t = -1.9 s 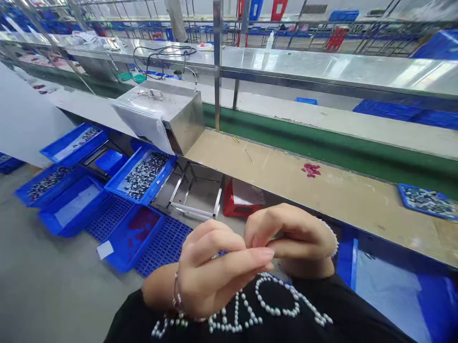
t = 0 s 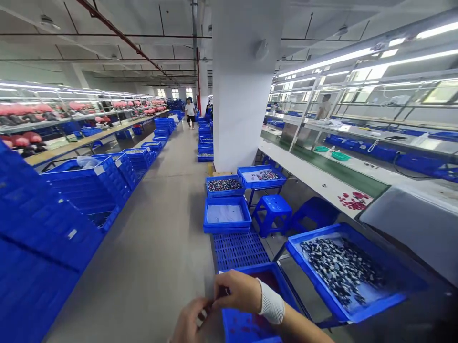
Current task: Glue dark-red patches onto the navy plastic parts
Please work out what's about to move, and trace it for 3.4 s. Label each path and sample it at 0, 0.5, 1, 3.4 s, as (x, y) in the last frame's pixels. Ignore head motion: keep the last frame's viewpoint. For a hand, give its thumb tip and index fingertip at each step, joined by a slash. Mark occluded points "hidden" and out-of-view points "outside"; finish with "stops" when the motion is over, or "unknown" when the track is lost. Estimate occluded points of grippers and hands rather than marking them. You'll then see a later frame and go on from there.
left hand: (217, 306)/(218, 312) (192, 241)/(196, 239) (213, 192)/(212, 196) (416, 135)/(411, 135)
right hand: (211, 315)/(215, 304) (193, 233)/(198, 234) (238, 188)/(241, 194) unknown

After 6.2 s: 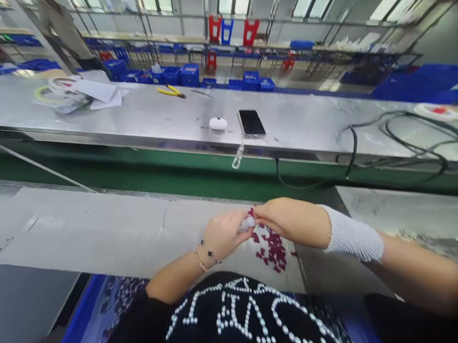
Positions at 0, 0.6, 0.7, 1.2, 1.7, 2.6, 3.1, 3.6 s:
translucent glue bottle: (247, 224) (245, 243) (244, 249) (250, 258) (244, 254) (246, 250) (248, 248) (250, 245)
metal glue needle tip: hidden (234, 235) (232, 240) (235, 245) (230, 247) hidden hidden hidden
left hand: (252, 227)/(248, 220) (244, 238)/(244, 236) (241, 244)/(240, 241) (240, 257)/(240, 254) (231, 251)/(230, 245) (231, 248)/(228, 247) (230, 248)/(229, 245) (229, 257)/(229, 254)
right hand: (257, 220)/(265, 228) (247, 253)/(243, 240) (246, 257)/(246, 248) (241, 259)/(242, 247) (234, 251)/(238, 249) (236, 252)/(237, 246) (241, 252)/(242, 244) (241, 249)/(245, 241)

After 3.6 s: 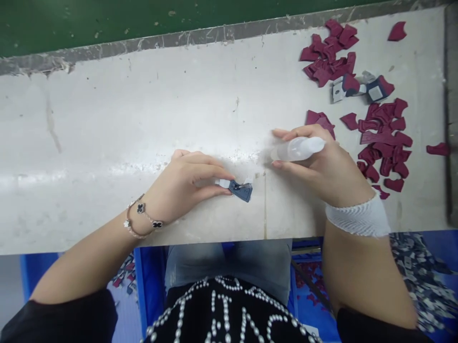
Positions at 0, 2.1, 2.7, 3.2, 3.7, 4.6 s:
navy plastic part: (240, 190) hidden (290, 302) (267, 244) (267, 258) (265, 341)
metal glue needle tip: hidden (354, 308) (368, 322) (365, 311) (368, 312) (325, 303)
left hand: (236, 193)/(234, 184) (240, 209)/(239, 208) (279, 299)/(277, 293) (267, 249)/(260, 245) unknown
right hand: (270, 164)/(282, 140) (371, 325)/(355, 309) (384, 341)/(369, 322) (378, 324)/(365, 311) (386, 328)/(370, 312) (349, 329)/(315, 291)

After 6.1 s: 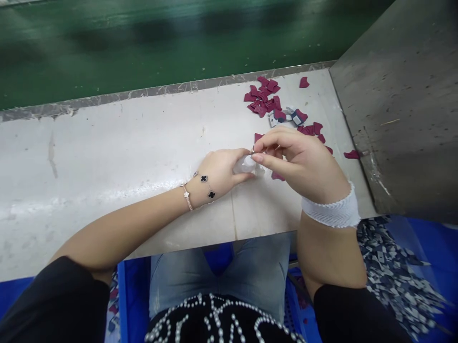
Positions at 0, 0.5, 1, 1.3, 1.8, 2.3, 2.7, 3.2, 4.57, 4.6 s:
translucent glue bottle: (248, 165) (269, 206) hidden hidden hidden hidden hidden hidden (131, 236) (131, 235)
left hand: (256, 172)/(253, 161) (299, 228)/(284, 201) unknown
right hand: (250, 154)/(252, 156) (301, 205)/(303, 212) unknown

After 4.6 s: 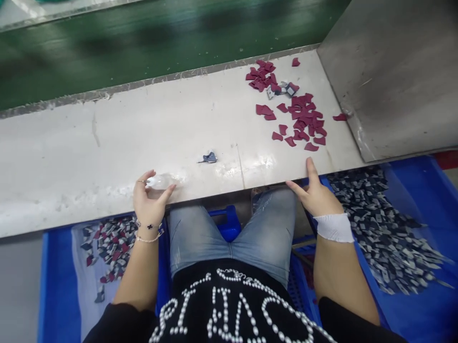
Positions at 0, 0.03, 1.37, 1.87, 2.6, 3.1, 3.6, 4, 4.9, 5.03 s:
translucent glue bottle: (160, 182) (160, 182) (161, 184) (161, 184) (164, 186) (212, 241) (233, 265) (248, 297) (268, 323) (273, 320)
metal glue needle tip: hidden hidden (144, 181) (144, 181) (153, 179) (187, 239) (198, 306) outside outside outside
left hand: (173, 183)/(154, 172) (173, 183)/(154, 172) (198, 219)/(196, 219) (230, 239)/(221, 240) (176, 186)/(166, 176) (232, 264)/(228, 222) (189, 299)/(189, 279) outside/(193, 321) outside/(197, 314) (208, 337)/(203, 309)
right hand: (285, 179)/(307, 160) (282, 181)/(301, 162) (315, 211)/(244, 214) (295, 259)/(285, 250) (286, 211)/(217, 218) (215, 255)/(210, 228) (225, 273)/(234, 253) (248, 291)/(247, 284) (259, 325)/(252, 293) (253, 337)/(246, 291)

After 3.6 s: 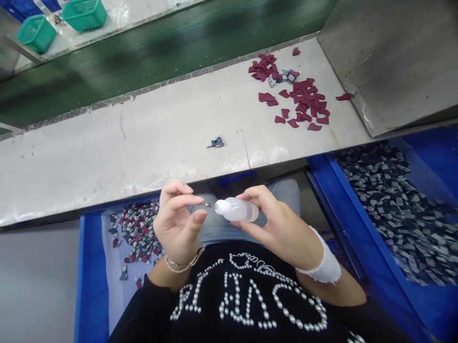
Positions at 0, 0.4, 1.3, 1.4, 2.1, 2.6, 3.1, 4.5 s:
translucent glue bottle: (238, 210) (248, 223) (263, 231) (267, 231) (257, 232) (253, 225) (248, 225) (241, 222)
metal glue needle tip: (208, 205) (217, 229) (228, 232) (230, 228) (231, 224) (228, 217) (225, 212) (215, 203)
left hand: (203, 211)/(202, 201) (210, 233)/(205, 221) (215, 233)/(208, 231) (216, 229)/(213, 227) (220, 228)/(220, 223) (213, 216)/(216, 212) (211, 212)/(212, 207) (210, 196)/(209, 208)
right hand: (232, 219)/(239, 205) (249, 224)/(249, 219) (257, 239)/(251, 219) (252, 244)/(247, 221) (245, 248)/(240, 235) (242, 256)/(239, 221) (239, 243)/(237, 227) (235, 243)/(230, 216)

